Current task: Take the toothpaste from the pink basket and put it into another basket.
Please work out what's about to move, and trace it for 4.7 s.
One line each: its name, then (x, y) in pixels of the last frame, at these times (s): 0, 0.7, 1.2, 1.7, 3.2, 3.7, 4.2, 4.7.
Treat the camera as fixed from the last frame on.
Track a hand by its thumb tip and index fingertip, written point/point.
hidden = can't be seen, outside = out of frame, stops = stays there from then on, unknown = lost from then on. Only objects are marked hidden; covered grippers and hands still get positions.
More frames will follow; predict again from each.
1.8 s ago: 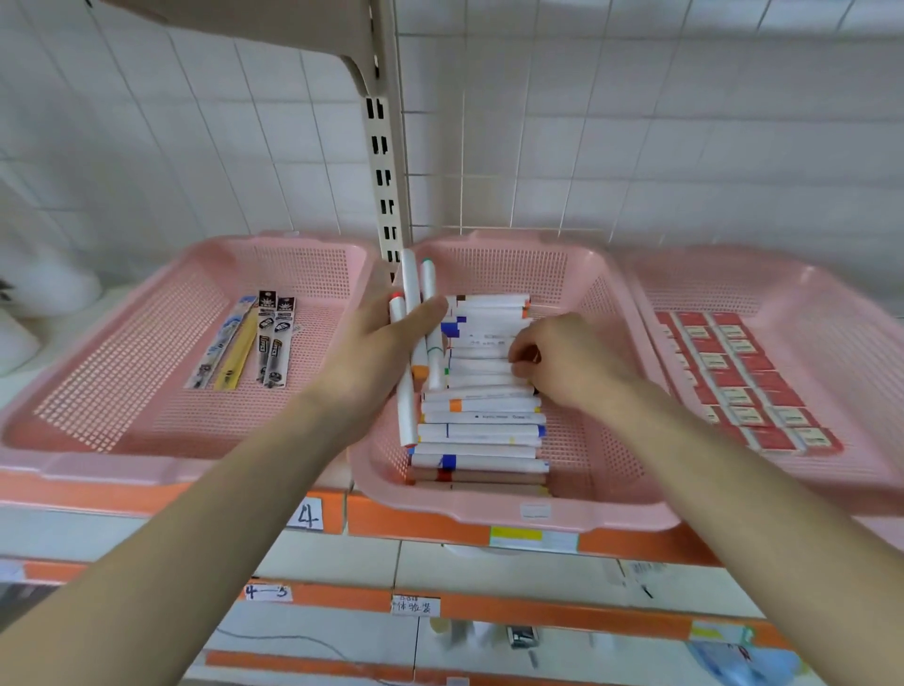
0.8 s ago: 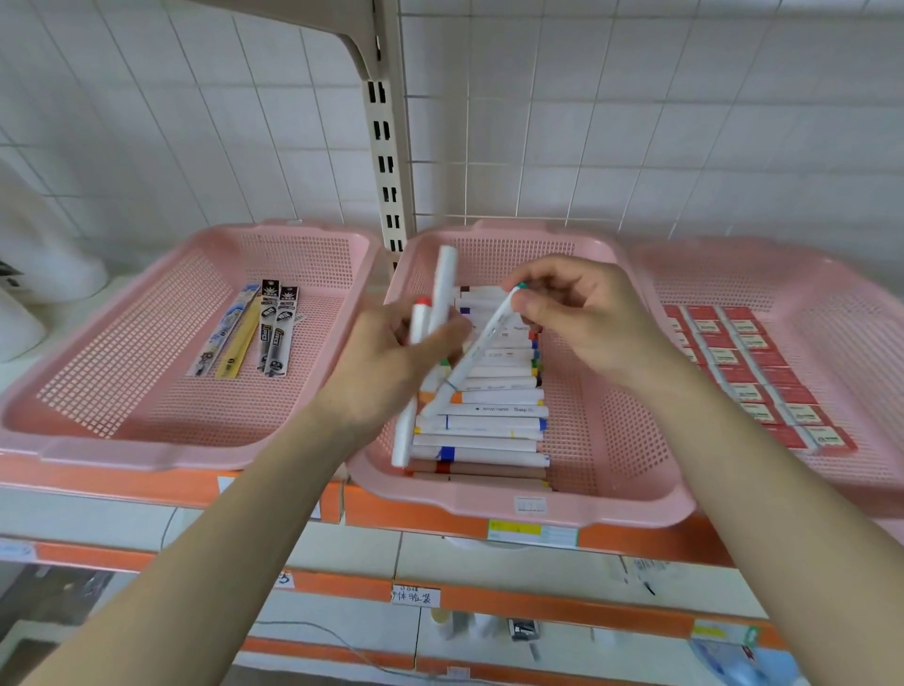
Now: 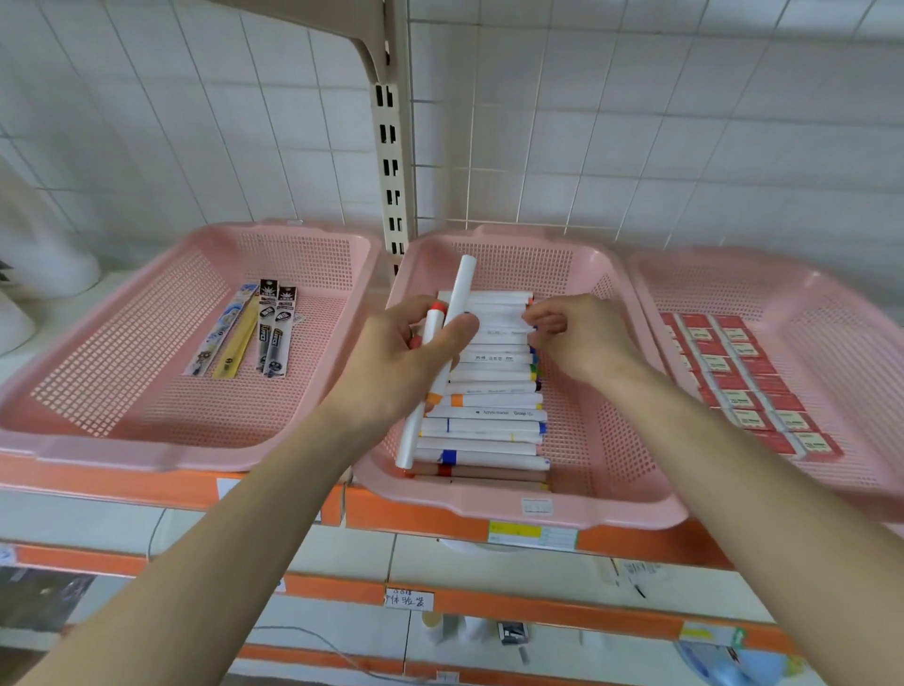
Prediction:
white marker with orange band: (453, 320) (489, 341) (476, 341) (471, 404) hidden hidden hidden hidden
white marker with red end: (420, 386) (435, 401) (412, 389) (422, 394) hidden hidden hidden hidden
red and white eraser: hidden hidden hidden hidden (458, 354) (643, 376) (812, 383) (784, 437)
left hand: (470, 316)/(463, 337) (512, 351)/(514, 369) (407, 279)/(430, 332) (423, 280)/(431, 342) (454, 355)/(478, 324) (648, 351)/(692, 331) (811, 414)/(844, 357) (819, 457)/(791, 415)
right hand: (534, 335)/(524, 318) (495, 332)/(478, 333) (495, 347)/(476, 335) (482, 412)/(470, 397) (549, 402)/(540, 393) (762, 430)/(742, 394) (871, 404)/(834, 370) (878, 436)/(804, 389)

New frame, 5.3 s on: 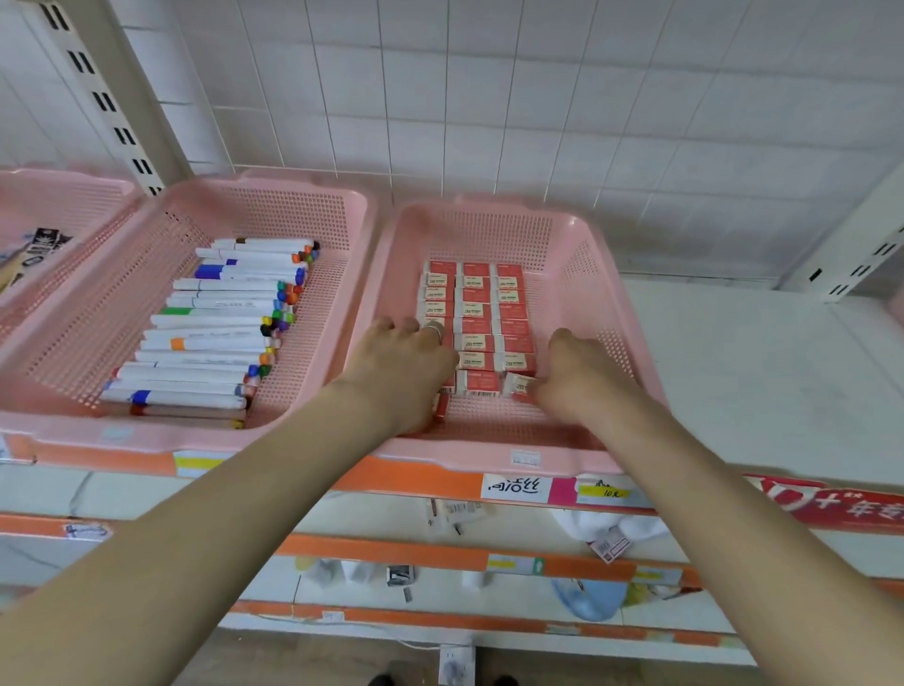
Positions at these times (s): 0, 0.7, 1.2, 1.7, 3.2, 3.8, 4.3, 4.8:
left hand: (428, 384)/(439, 355) (420, 372)/(439, 365) (414, 370)/(438, 361) (491, 364)/(470, 324) outside outside outside outside
right hand: (521, 386)/(540, 364) (520, 401)/(522, 381) (509, 399)/(514, 373) (541, 360)/(554, 324) outside outside outside outside

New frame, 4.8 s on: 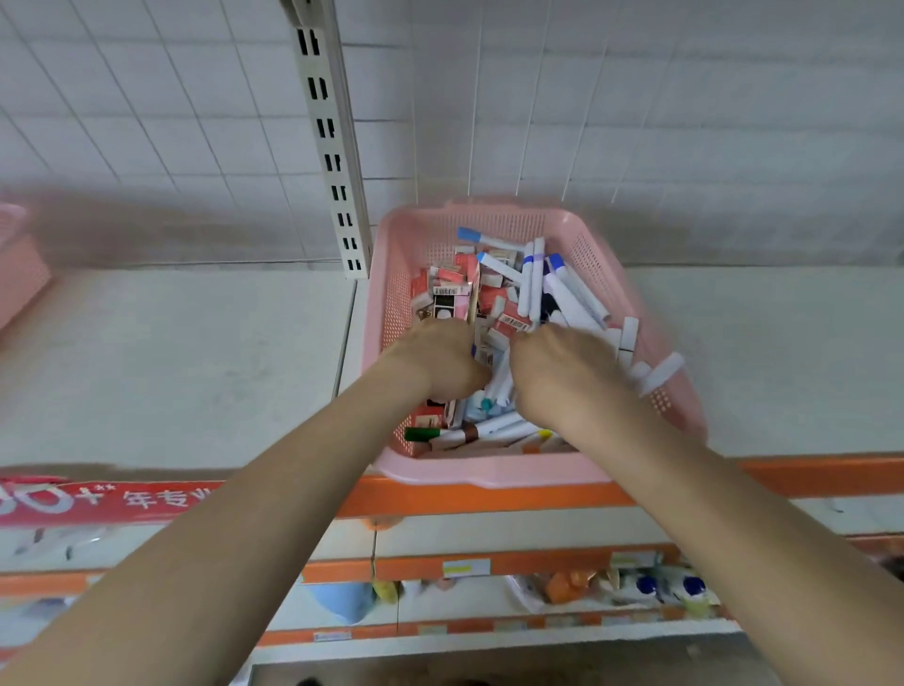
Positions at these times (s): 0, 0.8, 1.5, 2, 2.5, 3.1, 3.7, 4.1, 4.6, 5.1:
red and white eraser: hidden (495, 312) (376, 295) outside outside outside outside outside outside outside
red and white eraser: hidden hidden (481, 299) outside outside outside outside outside outside outside
white marker with blue cap: hidden (457, 318) (328, 313) outside outside outside outside outside outside outside
pink pen refill packet: hidden (448, 270) (302, 247) outside outside outside outside outside outside outside
black and white pen refill packet: (475, 314) (452, 278) (310, 265) outside outside outside outside outside outside outside
left hand: (480, 371)/(458, 375) (476, 265)/(478, 300) (380, 263)/(350, 296) outside outside outside outside outside outside outside
right hand: (540, 373)/(530, 362) (480, 329)/(484, 279) (440, 311)/(441, 259) outside outside outside outside outside outside outside

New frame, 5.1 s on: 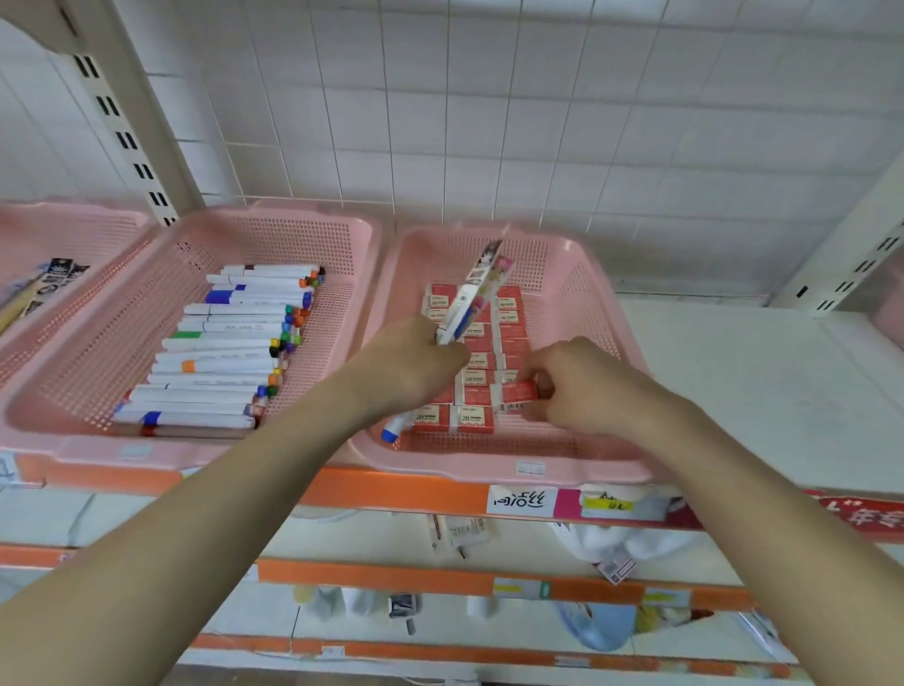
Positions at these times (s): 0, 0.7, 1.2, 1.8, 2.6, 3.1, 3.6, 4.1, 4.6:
red and white eraser: (516, 395) (519, 420) (521, 422) (522, 414) hidden hidden hidden hidden hidden
white marker with blue cap: (428, 375) (436, 407) (432, 414) (412, 444) (345, 383) (13, 404) outside outside outside
pink pen refill packet: (473, 318) (489, 350) (486, 349) (450, 337) (385, 315) (91, 326) (9, 279) outside outside
yellow pen refill packet: hidden hidden hidden hidden (378, 296) (77, 320) outside outside outside
black and white pen refill packet: (456, 318) (473, 354) (469, 357) (467, 343) (330, 309) outside outside outside outside
left hand: (462, 347)/(451, 371) (461, 383)/(450, 395) (459, 387)/(446, 402) (465, 365)/(441, 396) (376, 319)/(393, 363) (67, 344)/(53, 389) outside/(11, 336) outside outside
right hand: (519, 410)/(515, 398) (526, 429)/(526, 395) (498, 431)/(525, 390) (504, 400)/(517, 404) (386, 301)/(388, 332) (127, 315)/(125, 337) (70, 265)/(52, 272) (10, 269)/(11, 276) outside

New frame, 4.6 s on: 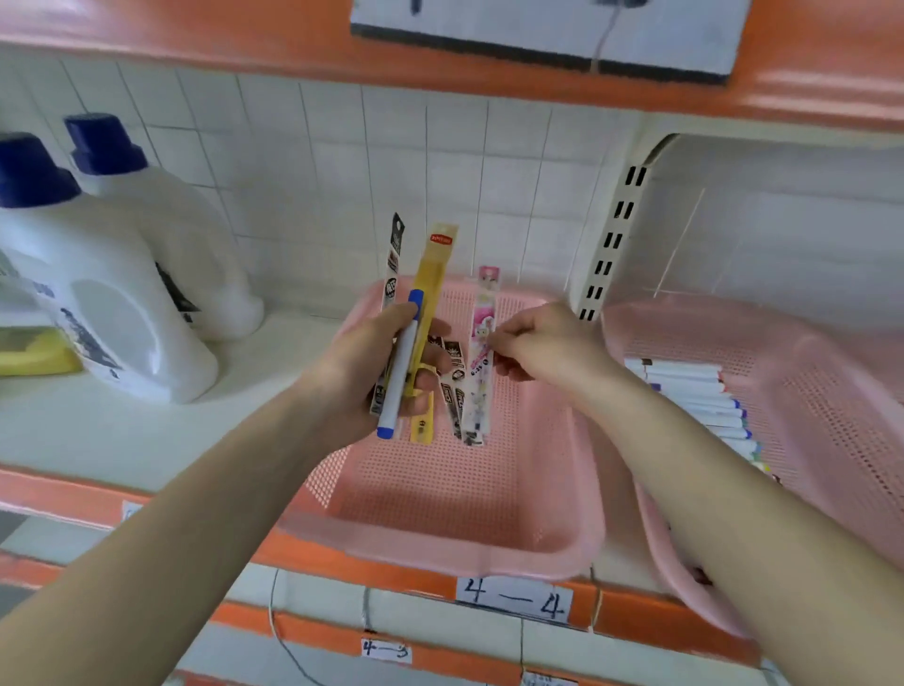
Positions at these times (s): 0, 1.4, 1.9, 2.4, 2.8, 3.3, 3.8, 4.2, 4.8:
white marker with blue cap: (400, 364) (379, 385) (381, 383) (404, 404) (386, 393) (389, 399) (481, 362) (669, 415) (752, 473)
pink pen refill packet: (480, 355) (469, 406) stops
yellow pen refill packet: (424, 314) (482, 349) (477, 402) (482, 412) stops
black and white pen refill packet: (387, 314) (378, 339) (371, 336) (405, 356) (480, 313) (495, 410) (501, 422) stops
left hand: (420, 308)/(450, 339) (414, 358)/(425, 370) (407, 327)/(406, 366) (449, 352)/(443, 396) (413, 356)/(415, 386) (408, 380)/(415, 394) (478, 345)/(479, 340) (645, 413)/(642, 386) (703, 480)/(711, 485)
right hand: (492, 340)/(488, 354) (491, 346)/(486, 361) (507, 401)/(500, 409) (423, 326)/(423, 353) (496, 302)/(489, 305) (513, 398)/(508, 399) (564, 347)/(559, 316) (732, 405)/(722, 348) (797, 479)/(766, 431)

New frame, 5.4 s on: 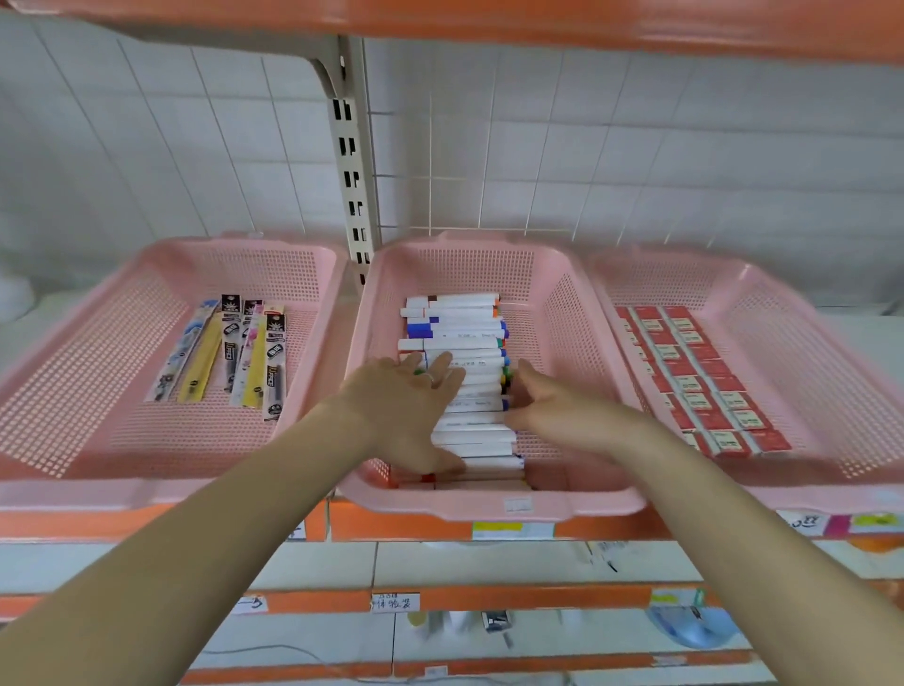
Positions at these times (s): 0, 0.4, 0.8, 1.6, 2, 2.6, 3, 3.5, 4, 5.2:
left hand: (463, 459)/(465, 363) (458, 460)/(469, 367) (507, 393)/(493, 345) outside/(887, 407) outside outside outside outside outside outside
right hand: (498, 428)/(484, 368) (488, 437)/(475, 380) (539, 384)/(531, 336) outside outside outside outside outside outside outside

